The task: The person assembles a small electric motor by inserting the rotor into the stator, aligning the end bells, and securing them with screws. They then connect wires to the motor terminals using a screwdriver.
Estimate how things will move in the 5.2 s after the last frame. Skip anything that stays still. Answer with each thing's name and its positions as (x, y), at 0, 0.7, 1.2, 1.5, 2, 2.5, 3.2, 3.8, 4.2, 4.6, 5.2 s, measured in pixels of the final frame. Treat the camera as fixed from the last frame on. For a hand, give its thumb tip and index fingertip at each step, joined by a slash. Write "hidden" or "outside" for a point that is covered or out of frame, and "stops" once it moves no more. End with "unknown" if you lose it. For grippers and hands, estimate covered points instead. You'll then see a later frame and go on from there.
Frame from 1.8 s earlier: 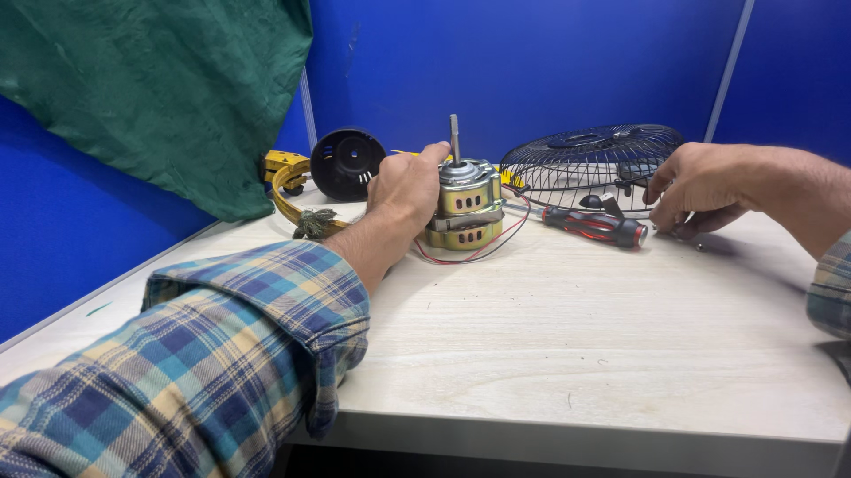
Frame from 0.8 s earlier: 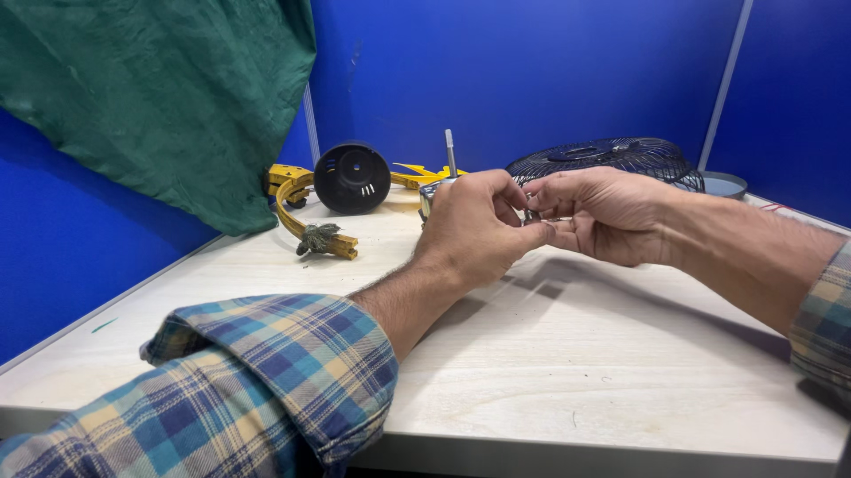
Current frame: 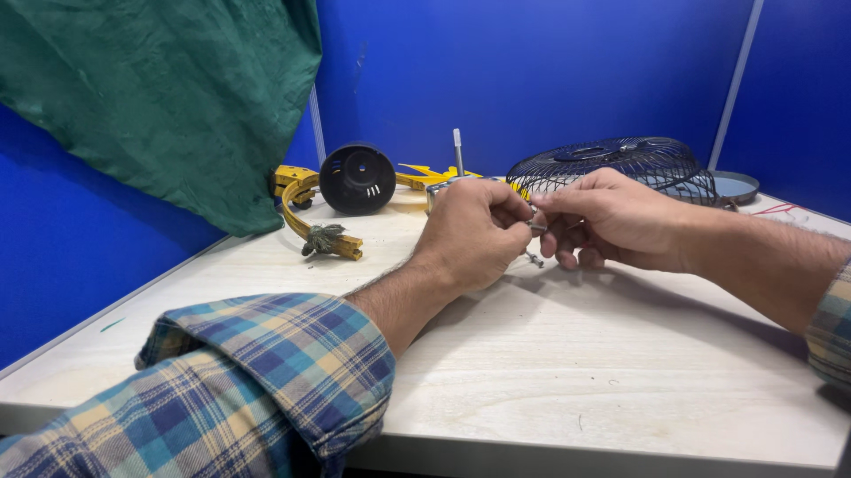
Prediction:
small silver bolt: (536, 223) (538, 214) (533, 212) (528, 214) (526, 204) (529, 202) (523, 219) stops
left hand: (520, 226)/(525, 223) (537, 221)/(536, 220) (529, 216)/(525, 217) (528, 214)/(524, 215) (522, 208)/(519, 217) (526, 207)/(521, 202) (518, 215)/(518, 215) (517, 218)/(515, 221) (502, 210)/(499, 200) (512, 218)/(512, 220) (513, 222)/(512, 221)
right hand: (538, 199)/(537, 228) (548, 208)/(548, 220) (542, 206)/(542, 217) (539, 178)/(531, 217) (530, 201)/(529, 218) (539, 206)/(534, 223) (538, 211)/(537, 226) (533, 214)/(530, 227) stops

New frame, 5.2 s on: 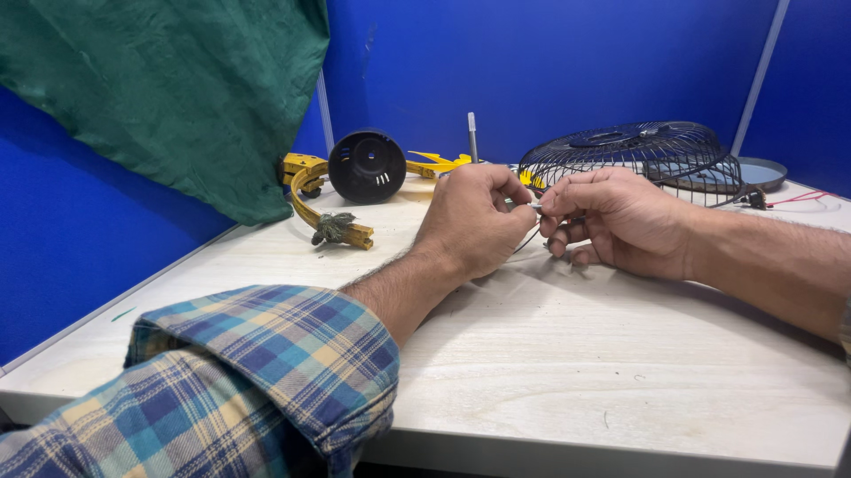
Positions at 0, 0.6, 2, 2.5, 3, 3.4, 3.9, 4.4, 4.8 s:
left hand: (526, 209)/(524, 208) (533, 211)/(509, 234) (529, 210)/(515, 219) (537, 195)/(517, 216) (528, 189)/(513, 216) (524, 198)/(514, 217) (534, 204)/(519, 212) (542, 191)/(525, 210) (542, 208)/(523, 218)
right hand: (545, 199)/(545, 213) (544, 199)/(543, 212) (548, 187)/(548, 199) (546, 193)/(551, 206) (553, 195)/(556, 203) (552, 189)/(552, 196) (549, 186)/(551, 197) (548, 181)/(547, 198) (556, 178)/(555, 187)

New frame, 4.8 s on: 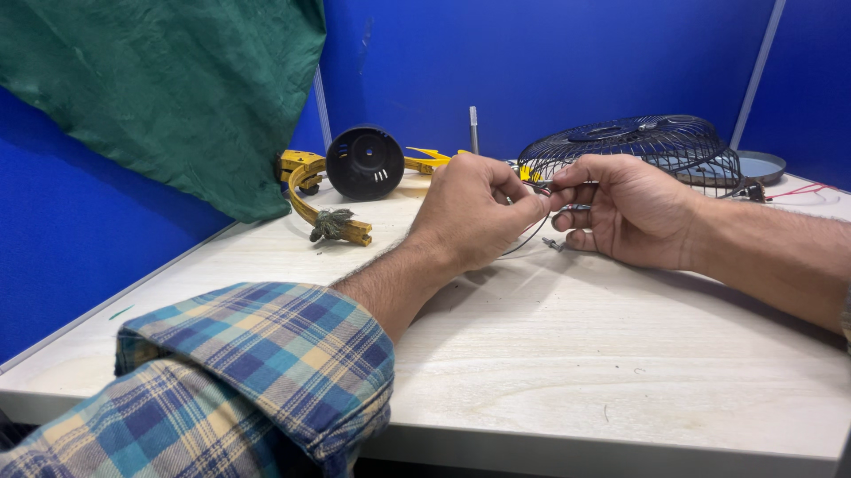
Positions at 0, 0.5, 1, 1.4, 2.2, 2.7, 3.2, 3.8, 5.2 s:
metal electric motor with shaft and wires: (497, 186) (497, 186) (497, 186) (497, 186) (490, 203) (491, 204) (491, 204) (477, 202) (477, 202)
small silver bolt: (540, 186) (534, 184) (537, 170) (518, 171) (520, 177) (519, 184) (518, 196) hidden hidden
small metal nut: (545, 195) (594, 235) (648, 279) (648, 279) (648, 279) (648, 279) (648, 279) (648, 279) (562, 154)
left hand: (541, 203)/(523, 214) (531, 252)/(529, 247) (544, 229)/(536, 221) (495, 209)/(443, 113) (504, 229)/(469, 119) (504, 228)/(469, 119) (506, 228)/(469, 122) (603, 243)/(609, 240) (566, 169)/(560, 147)
right hand: (556, 173)/(555, 182) (558, 180)/(542, 180) (548, 172)/(543, 167) (530, 174)/(525, 164) (531, 181)/(522, 177) (532, 187)/(521, 181) (537, 197)/(521, 192) (561, 175)/(555, 178) (568, 150)/(567, 164)

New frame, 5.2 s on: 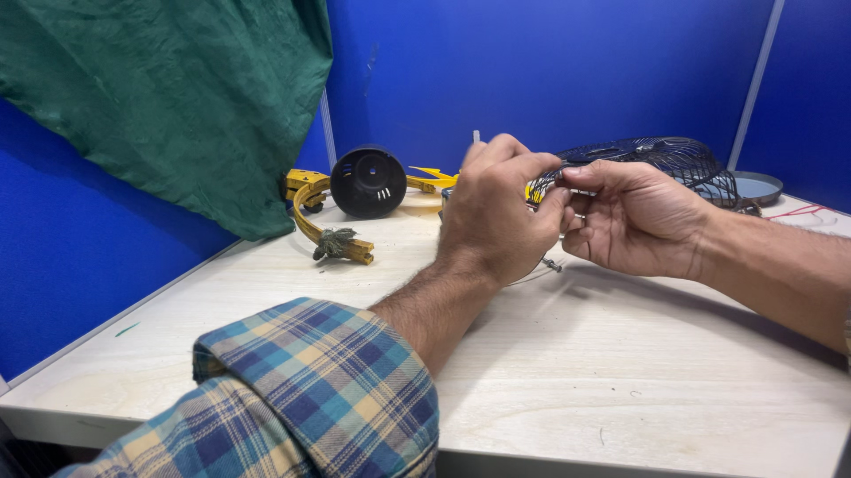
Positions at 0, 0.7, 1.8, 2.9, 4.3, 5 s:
metal electric motor with shaft and wires: (448, 203) (500, 223) (505, 206) stops
small metal nut: (561, 174) (537, 217) (530, 209) stops
left hand: (564, 189)/(559, 167) (497, 256)/(523, 212) (525, 211)/(521, 189) stops
right hand: (567, 169)/(565, 183) (552, 214)/(544, 214) (534, 209)/(541, 201) (542, 205)/(544, 196) (533, 209)/(533, 210) (533, 206)/(533, 209)

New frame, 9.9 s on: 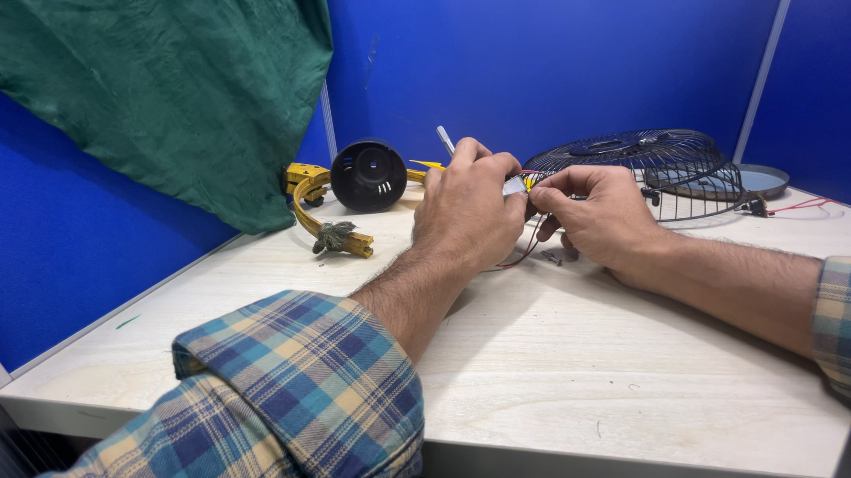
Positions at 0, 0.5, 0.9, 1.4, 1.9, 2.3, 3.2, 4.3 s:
small metal nut: (531, 195) (635, 294) (635, 294) (581, 243) (533, 198) (513, 186) stops
left hand: (517, 197)/(515, 179) (512, 196)/(511, 176) (513, 198)/(510, 178) (504, 197)/(503, 178) (500, 193)/(496, 172) (499, 186)/(491, 168) stops
right hand: (536, 192)/(531, 202) (540, 196)/(541, 206) (692, 286)/(676, 260) (756, 346)/(761, 345) (538, 194)/(536, 197) (516, 187)/(516, 189) stops

